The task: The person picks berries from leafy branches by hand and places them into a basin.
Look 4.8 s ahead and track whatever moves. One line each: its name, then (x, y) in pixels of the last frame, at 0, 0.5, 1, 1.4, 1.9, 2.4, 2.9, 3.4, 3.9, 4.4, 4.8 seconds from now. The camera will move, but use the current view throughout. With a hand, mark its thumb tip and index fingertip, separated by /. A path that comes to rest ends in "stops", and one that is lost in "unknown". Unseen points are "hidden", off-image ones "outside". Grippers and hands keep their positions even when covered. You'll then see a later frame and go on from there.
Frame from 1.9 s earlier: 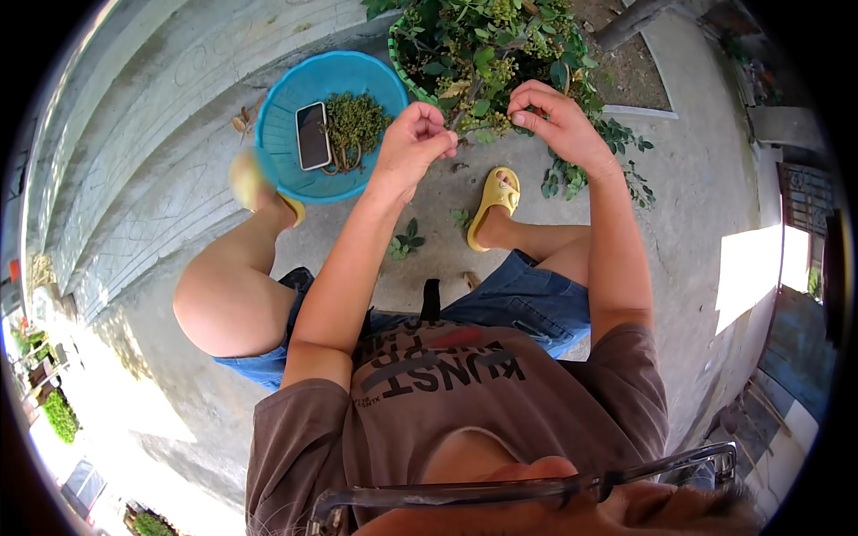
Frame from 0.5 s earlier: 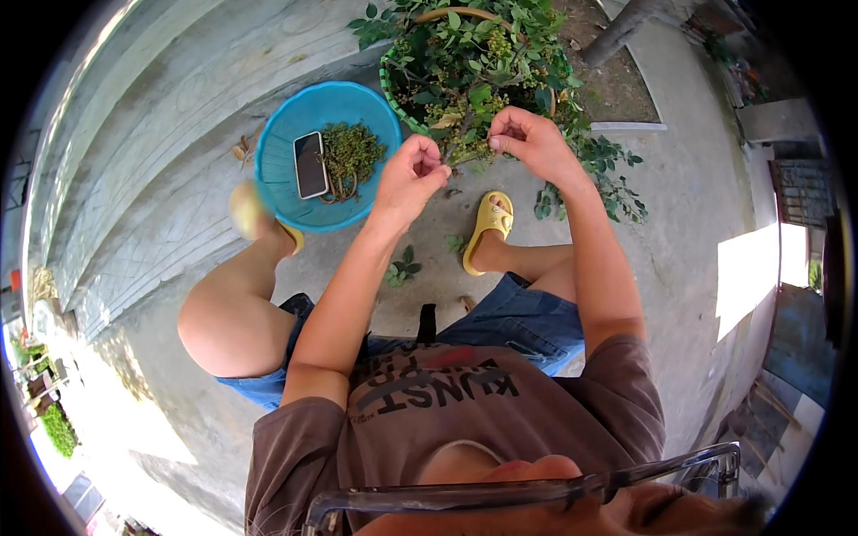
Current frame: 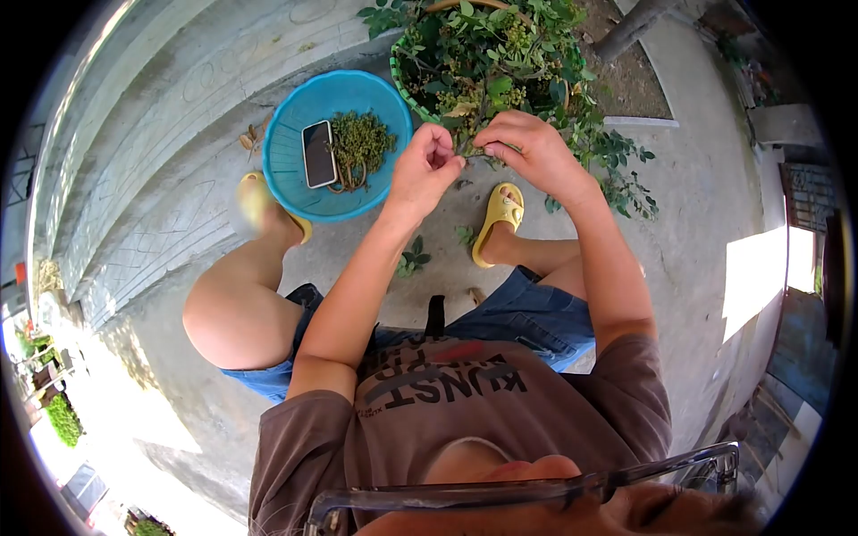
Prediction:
handful of green berries: hidden hidden (490, 153) (534, 104) (496, 135) (543, 100) (537, 122) (504, 138) stops
left hand: (461, 163)/(449, 149) (462, 165)/(452, 149) (461, 162)/(448, 147) (455, 157)/(443, 143) (462, 161)/(449, 145) (455, 153)/(442, 140) (444, 147)/(433, 135) (440, 143)/(430, 132) (442, 140)/(432, 131) (453, 144)/(441, 133) (443, 136)/(428, 124)
right hand: (490, 150)/(484, 139) (487, 159)/(481, 151) (483, 154)/(480, 146) (541, 98)/(530, 95) (481, 140)/(488, 129) (531, 105)/(530, 105) (511, 124)/(505, 119) (494, 151)/(487, 126) (499, 143)/(490, 127) (493, 134)/(493, 125) (492, 142)/(488, 136)

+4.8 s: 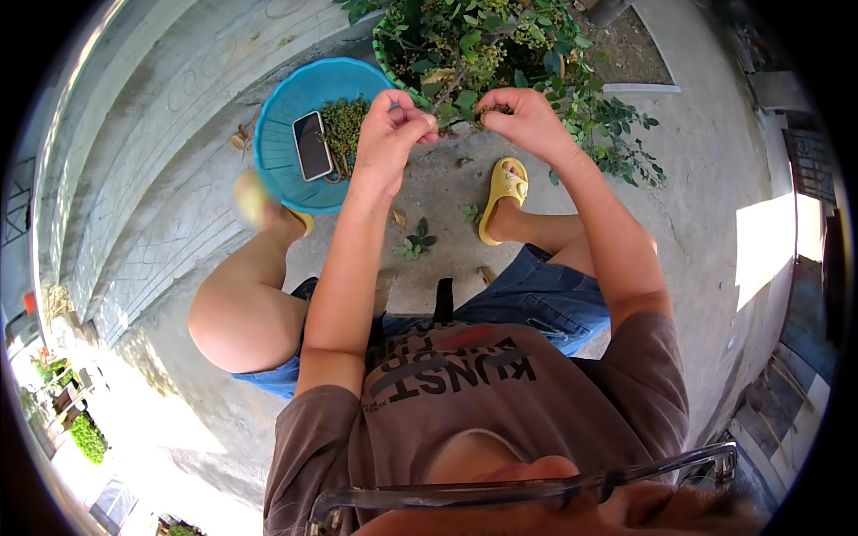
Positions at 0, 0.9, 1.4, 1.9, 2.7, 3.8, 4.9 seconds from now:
leafy branch with green berries: (464, 74) (456, 77) (454, 72) (456, 74) (459, 78) (456, 56) (456, 56)
handful of green berries: (497, 110) (497, 115) (513, 112) (491, 113) (515, 99) (472, 91) (436, 89)
left hand: (431, 117)/(415, 107) (423, 118)/(409, 108) (411, 113)/(401, 104) (416, 113)/(405, 106) (423, 120)/(412, 111) (431, 128)/(428, 125) (417, 106)/(406, 95)
right hand: (485, 119)/(481, 113) (493, 113)/(487, 118) (510, 91)/(498, 99) (474, 114)/(466, 113) (503, 101)/(499, 100) (485, 61)/(442, 68) (478, 41)/(407, 62)

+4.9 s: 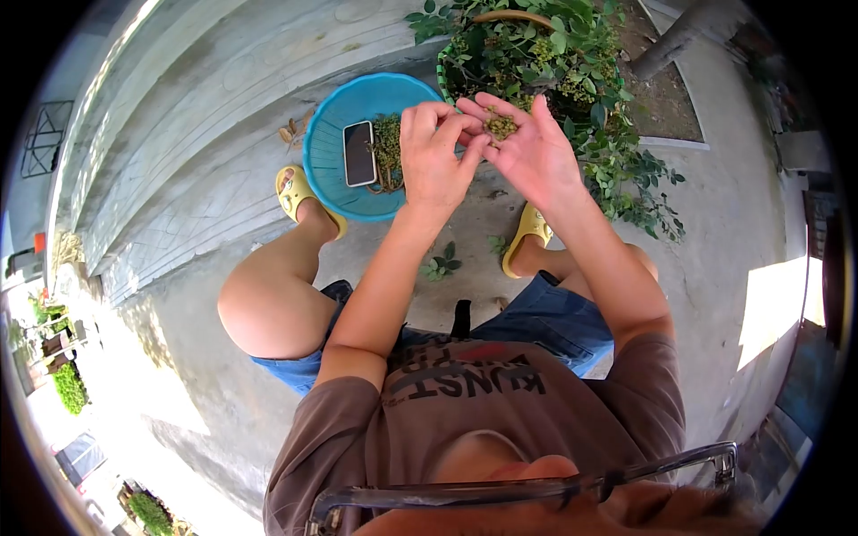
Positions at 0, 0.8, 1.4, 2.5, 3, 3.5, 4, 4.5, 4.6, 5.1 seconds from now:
handful of green berries: (500, 126) (500, 130) (494, 126) (362, 113) (375, 130) hidden hidden hidden hidden hidden
small sprig of green berries: hidden hidden hidden (382, 73) (392, 72) (377, 80) (384, 85) (424, 96) (435, 99) (470, 122)
left hand: (483, 139)/(476, 127) (465, 132)/(457, 137) (474, 130)/(468, 110) (323, 110)/(340, 75) (348, 106)/(358, 90) (373, 90)/(374, 88) (380, 92)/(377, 89) (421, 105)/(410, 99) (430, 108)/(421, 102) (459, 129)/(457, 121)
right hand: (546, 91)/(480, 97) (538, 95)/(481, 102) (516, 115)/(483, 101) (384, 58)/(352, 63) (395, 57)/(363, 67) (381, 66)/(360, 71) (394, 71)/(380, 75) (433, 99)/(429, 86) (443, 106)/(440, 91) (479, 134)/(479, 121)

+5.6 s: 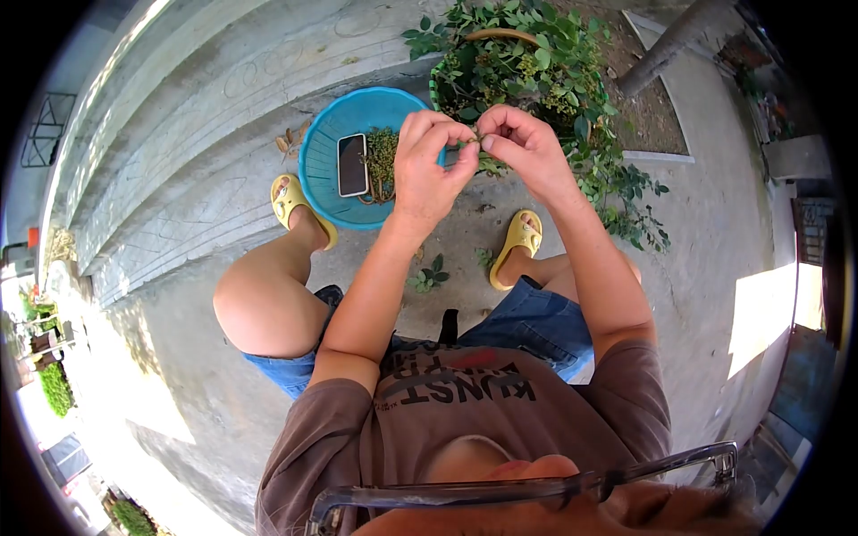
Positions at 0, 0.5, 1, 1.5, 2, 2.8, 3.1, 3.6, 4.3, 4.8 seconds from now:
smartphone in white case: (353, 165) (353, 165) (353, 165) (353, 165) (353, 165) (350, 158) (348, 141) (301, 81) (307, 85) (307, 85)
leafy branch with green berries: (526, 102) (526, 102) (526, 102) (526, 102) (526, 102) (526, 102) (526, 102) (526, 102) (526, 102) (511, 121)
small sprig of green berries: (476, 134) (453, 125) (488, 149) (482, 153) (390, 142) hidden hidden hidden hidden hidden
left hand: (470, 147)/(466, 139) (445, 126)/(447, 133) (471, 139)/(473, 144) (472, 146)/(471, 149) (389, 138)/(381, 150) (369, 184)/(338, 165) (339, 163)/(339, 151) (317, 95)/(293, 94) (469, 114)/(470, 115) (487, 145)/(483, 140)
right hand: (485, 140)/(484, 134) (505, 209)/(513, 207) (499, 170)/(501, 159) (490, 162)/(499, 153) (451, 183)/(444, 176) (378, 145)/(368, 130) (377, 136)/(367, 124) (383, 133)/(375, 125) (577, 59)/(565, 56) (532, 103)/(538, 86)

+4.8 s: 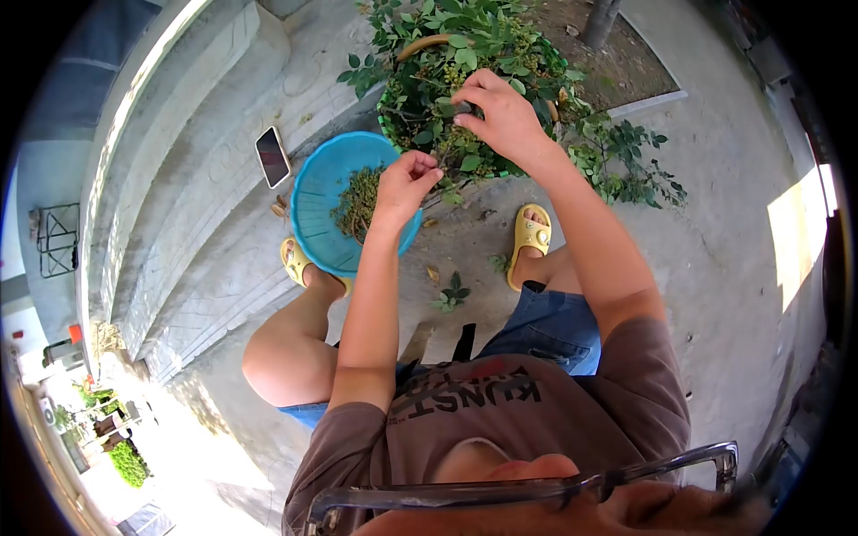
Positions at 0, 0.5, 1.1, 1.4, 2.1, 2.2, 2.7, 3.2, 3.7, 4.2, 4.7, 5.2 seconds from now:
leafy branch with green berries: (456, 137) (461, 142) (453, 136) (451, 136) (448, 132) (449, 131) (457, 131) (441, 134) (443, 138) (443, 138) (438, 144) (434, 133)
small green berry cluster: hidden hidden hidden hidden hidden hidden (440, 174) (446, 171) (441, 175) (404, 163) hidden hidden
left hand: (438, 173)/(433, 168) (435, 174)/(434, 164) (428, 165)/(425, 155) (423, 177)/(419, 161) (424, 182)/(418, 161) (424, 182)/(419, 161) (431, 180)/(422, 160) (408, 168)/(408, 158) (434, 174)/(438, 164) (394, 162)/(401, 155) (384, 196)/(381, 187) (393, 176)/(392, 172)
right hand: (460, 117)/(460, 95) (506, 75)/(504, 62) (448, 179)/(441, 166) (443, 170)/(440, 165) (443, 181)/(442, 163) (444, 177)/(445, 160) (444, 170)/(448, 166) (453, 165)/(450, 169) (451, 168)/(444, 174) (456, 171)/(451, 179) (481, 197)/(475, 192) (454, 179)/(446, 167)

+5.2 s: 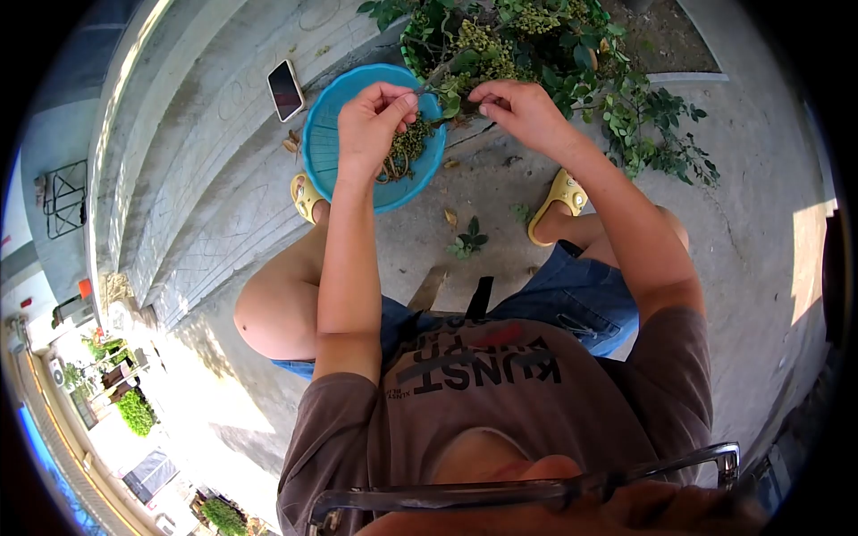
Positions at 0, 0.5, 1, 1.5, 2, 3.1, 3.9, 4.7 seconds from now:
withered brown leaf: hidden (467, 138) (503, 204) (492, 189) stops
left hand: (414, 99)/(413, 96) (399, 71)/(398, 73) (381, 62)/(383, 67) (395, 97)/(397, 98) (411, 91)/(411, 93) stops
right hand: (483, 110)/(475, 96) (485, 139)/(474, 124) (518, 200)/(509, 196) (486, 104)/(481, 96) (463, 116)/(473, 100) (479, 90)/(472, 79) (478, 95)/(480, 90) (494, 70)/(494, 71)

